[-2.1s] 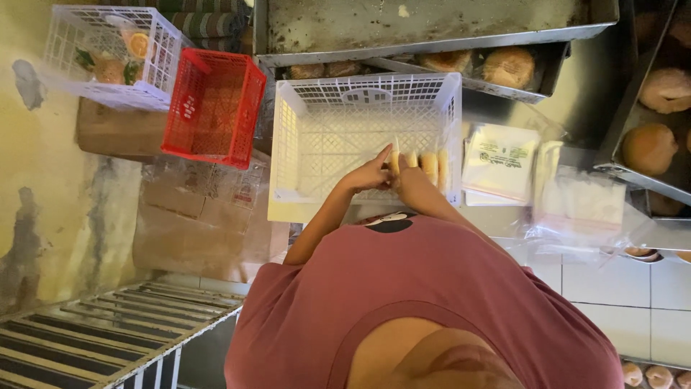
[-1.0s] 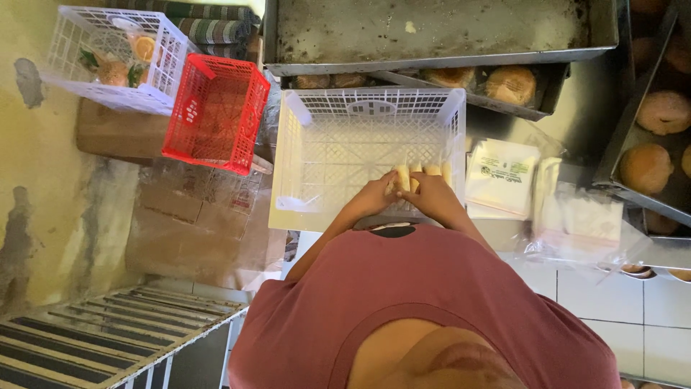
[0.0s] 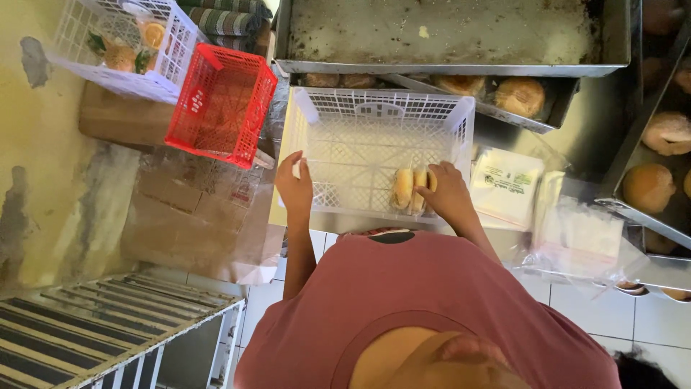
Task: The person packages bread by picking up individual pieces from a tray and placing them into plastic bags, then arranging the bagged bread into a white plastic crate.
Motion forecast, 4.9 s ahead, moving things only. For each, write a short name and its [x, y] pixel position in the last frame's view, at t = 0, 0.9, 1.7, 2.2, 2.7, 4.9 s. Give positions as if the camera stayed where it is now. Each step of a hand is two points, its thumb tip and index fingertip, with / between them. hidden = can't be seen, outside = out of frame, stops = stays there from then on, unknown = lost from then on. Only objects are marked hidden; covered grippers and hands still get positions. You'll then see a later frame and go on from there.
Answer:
left hand: [303, 160]/[300, 153] [404, 190]/[404, 171] [420, 205]/[425, 190] [421, 213]/[428, 206] [419, 229]/[427, 204] [344, 153]/[347, 149]
right hand: [416, 189]/[431, 166] [421, 197]/[435, 175] [423, 200]/[431, 180] [426, 201]/[436, 177] [422, 205]/[426, 181] outside

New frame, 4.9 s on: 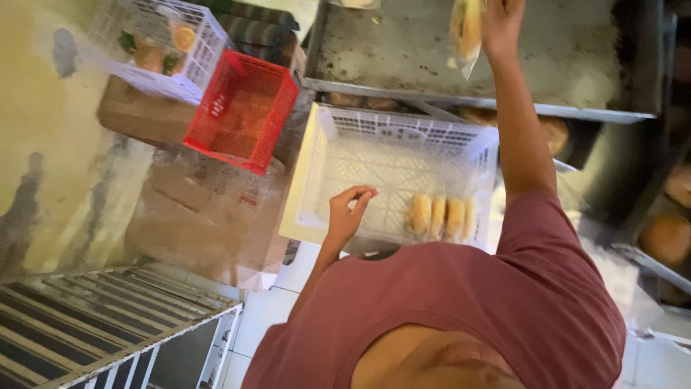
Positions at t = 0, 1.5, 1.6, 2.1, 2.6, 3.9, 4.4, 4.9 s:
bagged bread with dark filling: [466, 28] [443, 190] [448, 197] [455, 180] [441, 173] [422, 204] [409, 195] [402, 179]
left hand: [369, 192]/[372, 188] [410, 168]/[419, 169] [415, 169]/[423, 170] [414, 156]/[416, 158] [392, 139]/[400, 163] [392, 158]/[395, 181] [383, 153]/[377, 172] [396, 165]/[394, 168]
right hand: outside/[485, 4] [482, 186]/[474, 182] [492, 182]/[480, 181] [513, 157]/[506, 170] [501, 148]/[488, 170] [456, 190]/[465, 170] [457, 184]/[452, 186] [413, 193]/[411, 192]

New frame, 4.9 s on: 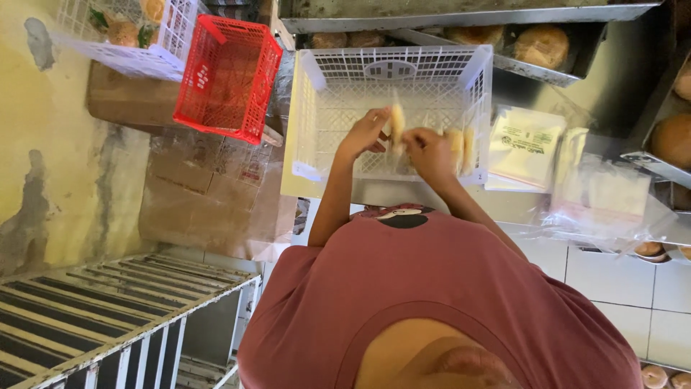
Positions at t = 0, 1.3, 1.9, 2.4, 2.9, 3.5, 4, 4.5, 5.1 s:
bagged bread with dark filling: [396, 126] [407, 154] [406, 162] stops
bagged bread with green filling: hidden hidden hidden outside outside outside outside [444, 105] [434, 122]
left hand: [387, 110]/[387, 116] [412, 182]/[404, 125] [380, 40]/[366, 21] outside outside outside outside [435, 89]/[433, 73] [401, 109]/[392, 72]
right hand: [408, 137]/[406, 136] [410, 150]/[417, 152] [411, 144]/[418, 146] [453, 119]/[454, 120] [488, 95]/[486, 100] [476, 103]/[474, 108] [470, 103]/[469, 108] [466, 123]/[445, 105] [464, 135]/[458, 116]

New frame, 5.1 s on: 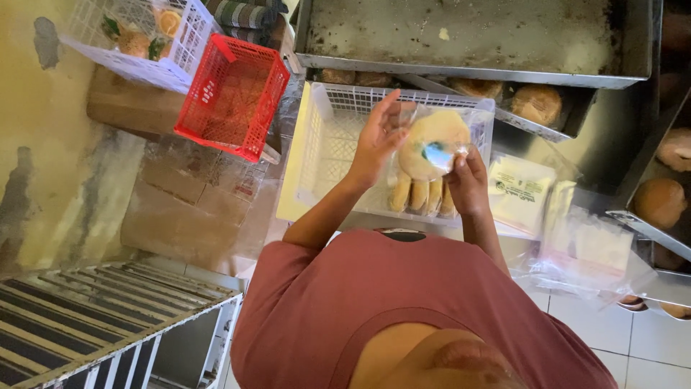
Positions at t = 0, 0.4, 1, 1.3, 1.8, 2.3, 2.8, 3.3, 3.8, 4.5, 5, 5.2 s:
bagged bread with green filling: [434, 146] [419, 145] [426, 152] [428, 155] [414, 150] [417, 142] [410, 132] [412, 109] [424, 98] [413, 102] [410, 125] [403, 126]
left hand: [406, 131]/[400, 96] [401, 136]/[404, 119] [413, 140]/[416, 125] [410, 140]/[415, 125] [394, 132]/[402, 123] [370, 112]/[383, 121] [380, 96]/[386, 101] [369, 75]/[379, 84] [390, 74]/[392, 71] [379, 80]/[381, 75] [389, 98]/[391, 95] [383, 96]/[386, 97]
right hand: [460, 160]/[455, 142] [445, 155]/[446, 134] [466, 133]/[452, 131] [468, 133]/[454, 131] [462, 127]/[448, 131] [467, 111]/[456, 120] [463, 106]/[452, 115] [459, 99]/[455, 100] [466, 86]/[463, 84] [463, 95]/[461, 94] [451, 110]/[454, 113] [442, 121]/[444, 129]

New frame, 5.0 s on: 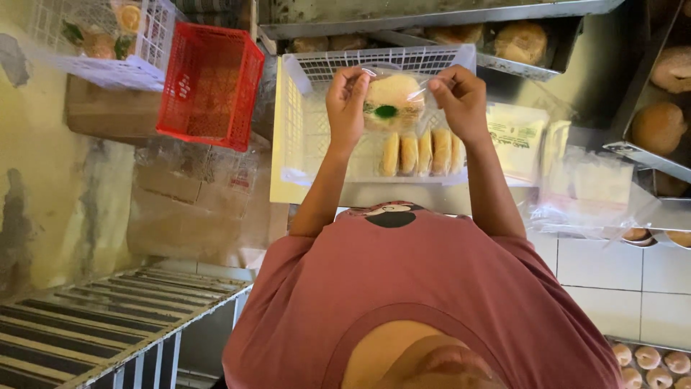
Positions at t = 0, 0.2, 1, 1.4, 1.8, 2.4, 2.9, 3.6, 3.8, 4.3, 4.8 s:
bagged bread with green filling: [392, 104] [384, 106] [377, 130] [378, 120] [373, 144] [379, 151] [373, 163] [368, 146] stops
large stained metal baking tray: [437, 8] [437, 8] [437, 8] [437, 8] [437, 8] [437, 8] [437, 8] [437, 8] [437, 8] [437, 8] outside
left hand: [364, 77]/[366, 74] [357, 77]/[361, 76] [370, 89]/[376, 86] [364, 107]/[363, 99] [377, 139]/[369, 123] [380, 148]/[374, 131] [374, 146]/[364, 127] [272, 40]/[272, 37] [269, 27]/[265, 31] [280, 19]/[280, 20] outside/[274, 1]
right hand: [433, 80]/[437, 83] [425, 94]/[429, 102] [389, 136]/[392, 105] [390, 126]/[397, 104] [376, 156]/[380, 130] [380, 163]/[378, 149] [383, 161]/[388, 143] [503, 77]/[505, 77] [546, 47]/[566, 40] outside outside/[607, 7]

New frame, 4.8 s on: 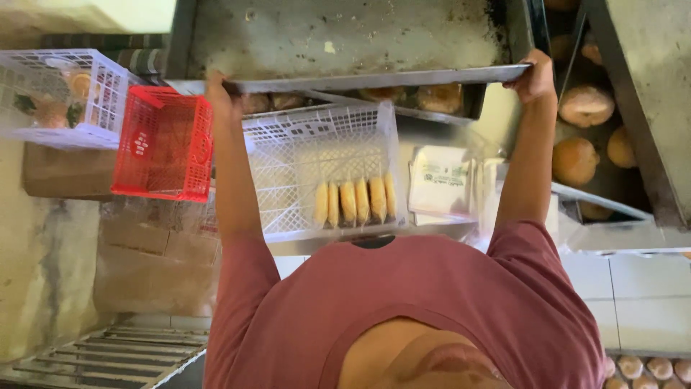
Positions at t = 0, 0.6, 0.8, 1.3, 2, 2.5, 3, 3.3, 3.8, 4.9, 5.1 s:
large stained metal baking tray: [351, 32] [536, 54] [677, 83] outside outside [578, 22] stops
bagged ring-shaped bread: hidden hidden [444, 99] [444, 99] [444, 99] [444, 99] [444, 99] [444, 99] [444, 99] [429, 75] [423, 72]
left hand: [220, 72]/[225, 72] [303, 1]/[309, 3] outside [573, 17]/[541, 14] [611, 36]/[577, 1] [532, 29]/[518, 8] [262, 32]/[255, 30] [235, 88]/[213, 83] [272, 81]/[274, 82] [242, 71]/[238, 60] [281, 82]/[279, 71]
right hand: [529, 54]/[521, 61] [624, 174]/[623, 161] [676, 211]/[666, 202] outside outside outside [564, 131]/[579, 130] [466, 127]/[490, 111] [463, 96]/[465, 92] [438, 58]/[469, 44] [434, 64]/[446, 52]

